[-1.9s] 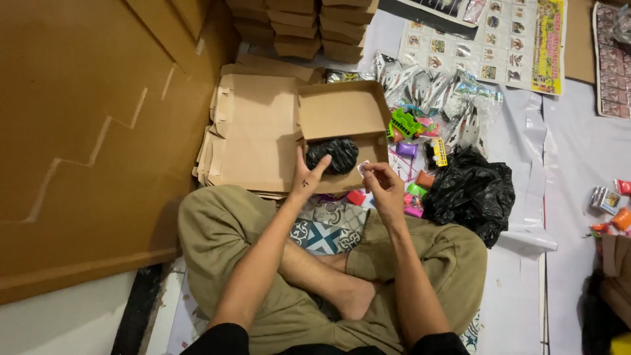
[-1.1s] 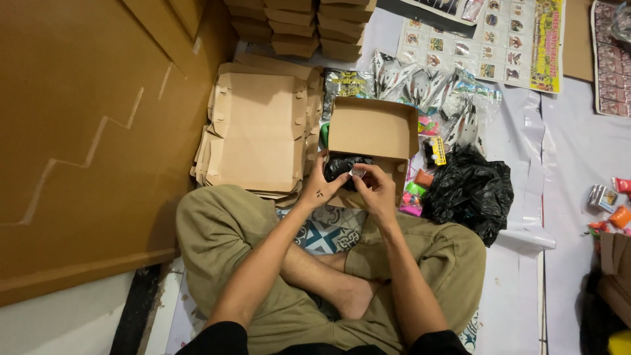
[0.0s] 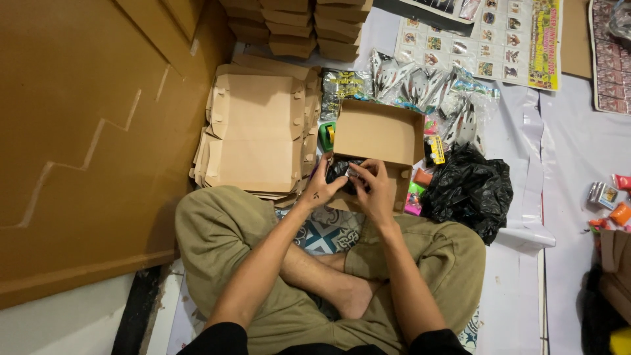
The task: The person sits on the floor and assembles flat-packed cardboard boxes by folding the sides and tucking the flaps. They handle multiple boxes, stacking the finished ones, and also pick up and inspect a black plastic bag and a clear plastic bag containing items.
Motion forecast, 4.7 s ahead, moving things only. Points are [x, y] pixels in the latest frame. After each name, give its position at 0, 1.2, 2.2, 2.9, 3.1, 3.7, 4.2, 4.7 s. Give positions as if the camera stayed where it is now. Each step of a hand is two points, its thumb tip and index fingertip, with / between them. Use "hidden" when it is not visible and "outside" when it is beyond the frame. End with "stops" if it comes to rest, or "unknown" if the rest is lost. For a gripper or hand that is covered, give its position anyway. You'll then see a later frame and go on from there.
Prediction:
brown cardboard box with round logo: [376, 156] [323, 127] [309, 120] [362, 169] [359, 169] [354, 170] [358, 167] [354, 158]
small black plastic-wrapped bundle: [342, 173] [320, 152] [311, 145] [342, 178] [339, 176] [339, 184] hidden hidden
small round logo sticker: [351, 173] [313, 153] [303, 147] [342, 178] [340, 177] hidden hidden hidden
left hand: [351, 177]/[336, 149] [307, 143]/[278, 145] [299, 144]/[272, 150] [331, 146]/[318, 139] [312, 152]/[311, 137] [294, 148]/[313, 145] [331, 157]/[327, 141] [317, 152]/[316, 141]
right hand: [352, 178]/[349, 165] [402, 166]/[402, 160] [395, 168]/[399, 163] [389, 166]/[395, 152] [385, 171]/[386, 157] [400, 170]/[396, 145] [407, 160]/[398, 150] [395, 164]/[397, 159]

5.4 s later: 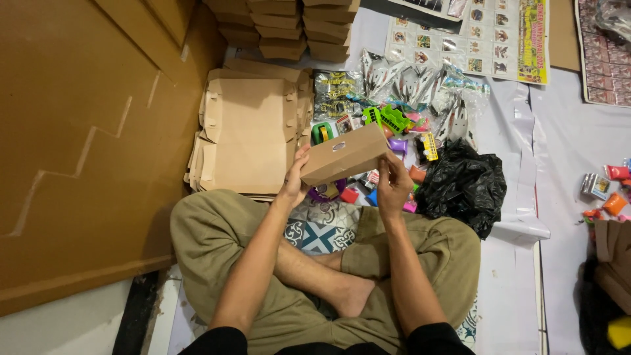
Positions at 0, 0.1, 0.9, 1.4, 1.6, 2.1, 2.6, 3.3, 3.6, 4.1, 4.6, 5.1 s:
brown cardboard box with round logo: [344, 155] [345, 156] [352, 162] [269, 134] stops
left hand: [306, 154]/[308, 144] [307, 155]/[308, 144] [334, 166]/[313, 138] [263, 143]/[231, 159] [257, 156]/[225, 150] [323, 143]/[329, 132] [325, 132]/[324, 126] [326, 135]/[324, 119] [327, 135]/[323, 120] [324, 134]/[321, 120] [329, 141]/[327, 123] [342, 169]/[340, 167]
right hand: [383, 161]/[385, 154] [383, 162]/[384, 154] [387, 158]/[390, 160] [335, 174]/[341, 161] [330, 176]/[332, 165] [328, 145]/[329, 142] [326, 142]/[329, 144] [330, 146]/[333, 149] [331, 145]/[331, 148] [331, 148]/[331, 151] [350, 153]/[349, 150] [345, 173]/[342, 159]

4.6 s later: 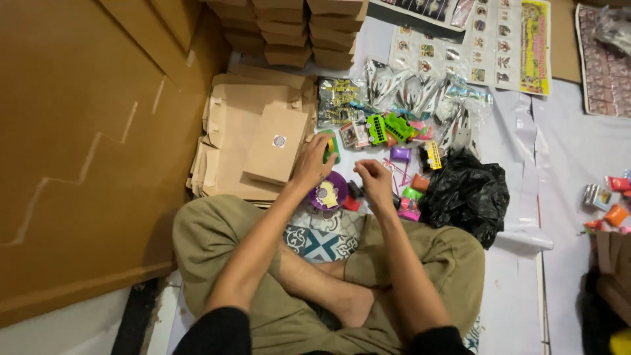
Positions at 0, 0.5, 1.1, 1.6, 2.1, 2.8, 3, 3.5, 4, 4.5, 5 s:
brown cardboard box with round logo: [277, 144] [277, 144] [277, 144] [275, 145] [287, 135] [349, 153] [363, 156] [368, 157] [369, 154] stops
left hand: [335, 154]/[333, 136] [347, 183]/[345, 180] [343, 179]/[343, 179] [293, 164]/[269, 137] [298, 161]/[282, 127] [337, 185]/[341, 144] [341, 188]/[351, 149] [351, 187]/[364, 170] [353, 185]/[367, 171] [354, 184]/[371, 173] [353, 183]/[365, 170]
right hand: [355, 167]/[355, 163] [350, 187]/[347, 173] [351, 180]/[352, 180] [359, 180]/[360, 180] [354, 181]/[354, 181] [359, 179]/[358, 180] [363, 178]/[363, 179] [372, 174]/[371, 176] [373, 174]/[373, 174] stops

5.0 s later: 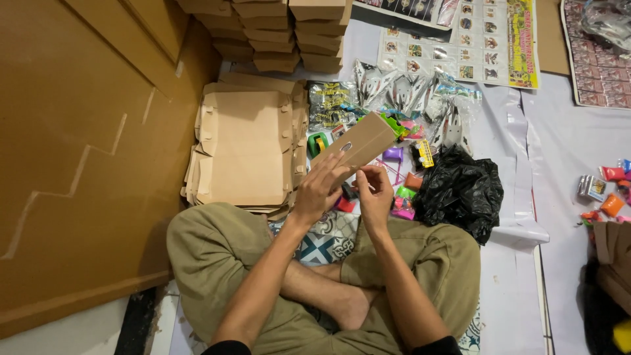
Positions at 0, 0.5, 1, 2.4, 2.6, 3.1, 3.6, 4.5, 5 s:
brown cardboard box with round logo: [354, 148] [355, 147] [355, 149] [340, 27] outside outside outside stops
left hand: [339, 181]/[349, 167] [341, 182]/[350, 168] [339, 181]/[350, 168] [326, 71]/[292, 48] [328, 15]/outside outside [306, 37]/[308, 19] [294, 167]/[271, 159] [276, 163]/[273, 167]
right hand: [358, 171]/[362, 169] [358, 173]/[358, 173] [363, 172]/[369, 171] [341, 75]/[366, 53] [343, 23]/outside outside [359, 52]/[363, 24] [371, 180]/[369, 172] [372, 177]/[370, 171]

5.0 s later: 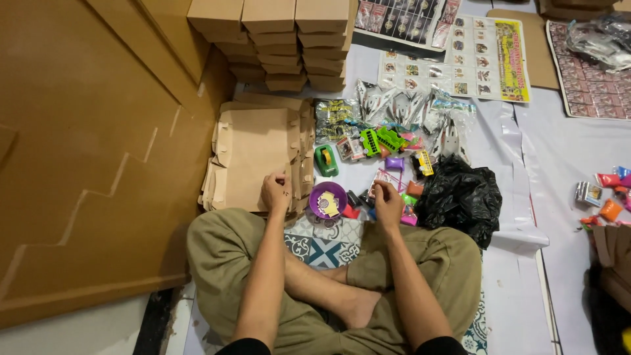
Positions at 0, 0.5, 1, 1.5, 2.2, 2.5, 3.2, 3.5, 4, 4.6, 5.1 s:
flat-packed cardboard box blank: [256, 160] [295, 135] [410, 149] [375, 152] [307, 153] [319, 154] [303, 148] [331, 153] [349, 162] [357, 163] [356, 158]
left hand: [288, 177]/[284, 181] [323, 176]/[323, 178] [338, 170]/[330, 153] [314, 168]/[320, 166] [294, 160]/[297, 168] [310, 167]/[313, 172] [306, 167]/[302, 176] [324, 181]/[324, 181] [301, 171]/[301, 172] [328, 178]/[318, 172] [318, 170]/[317, 158]
right hand: [376, 188]/[374, 182] [362, 187]/[362, 172] [393, 171]/[400, 171] [370, 180]/[370, 178] [358, 194]/[368, 179] [338, 202]/[340, 198] [390, 179]/[414, 169] [347, 202]/[361, 180] [372, 192]/[380, 180] [382, 188]/[393, 171] [379, 176]/[390, 162]

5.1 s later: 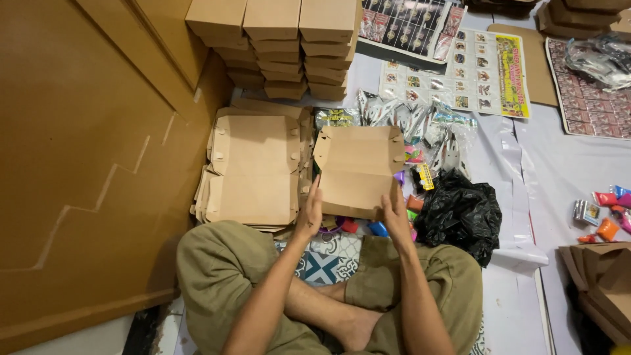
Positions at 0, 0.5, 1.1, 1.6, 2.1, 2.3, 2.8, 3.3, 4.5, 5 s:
flat-packed cardboard box blank: [358, 172] [357, 174] [342, 174] [344, 179] [358, 202] [368, 207] [366, 213] [345, 199] [360, 199] [355, 213]
left hand: [319, 185]/[318, 172] [324, 194]/[321, 183] [319, 186]/[291, 166] [324, 200]/[320, 195] [295, 185]/[328, 186] [327, 195]/[330, 193] [341, 205]/[339, 191] [329, 183]/[324, 186] [321, 192]/[309, 183] [311, 179]/[295, 176]
right hand: [382, 193]/[394, 177] [391, 194]/[391, 184] [382, 204]/[381, 195] [382, 201]/[382, 192] [389, 199]/[392, 193] [400, 190]/[390, 191] [393, 196]/[385, 197] [371, 203]/[378, 181] [407, 198]/[414, 179] [398, 209]/[407, 183]

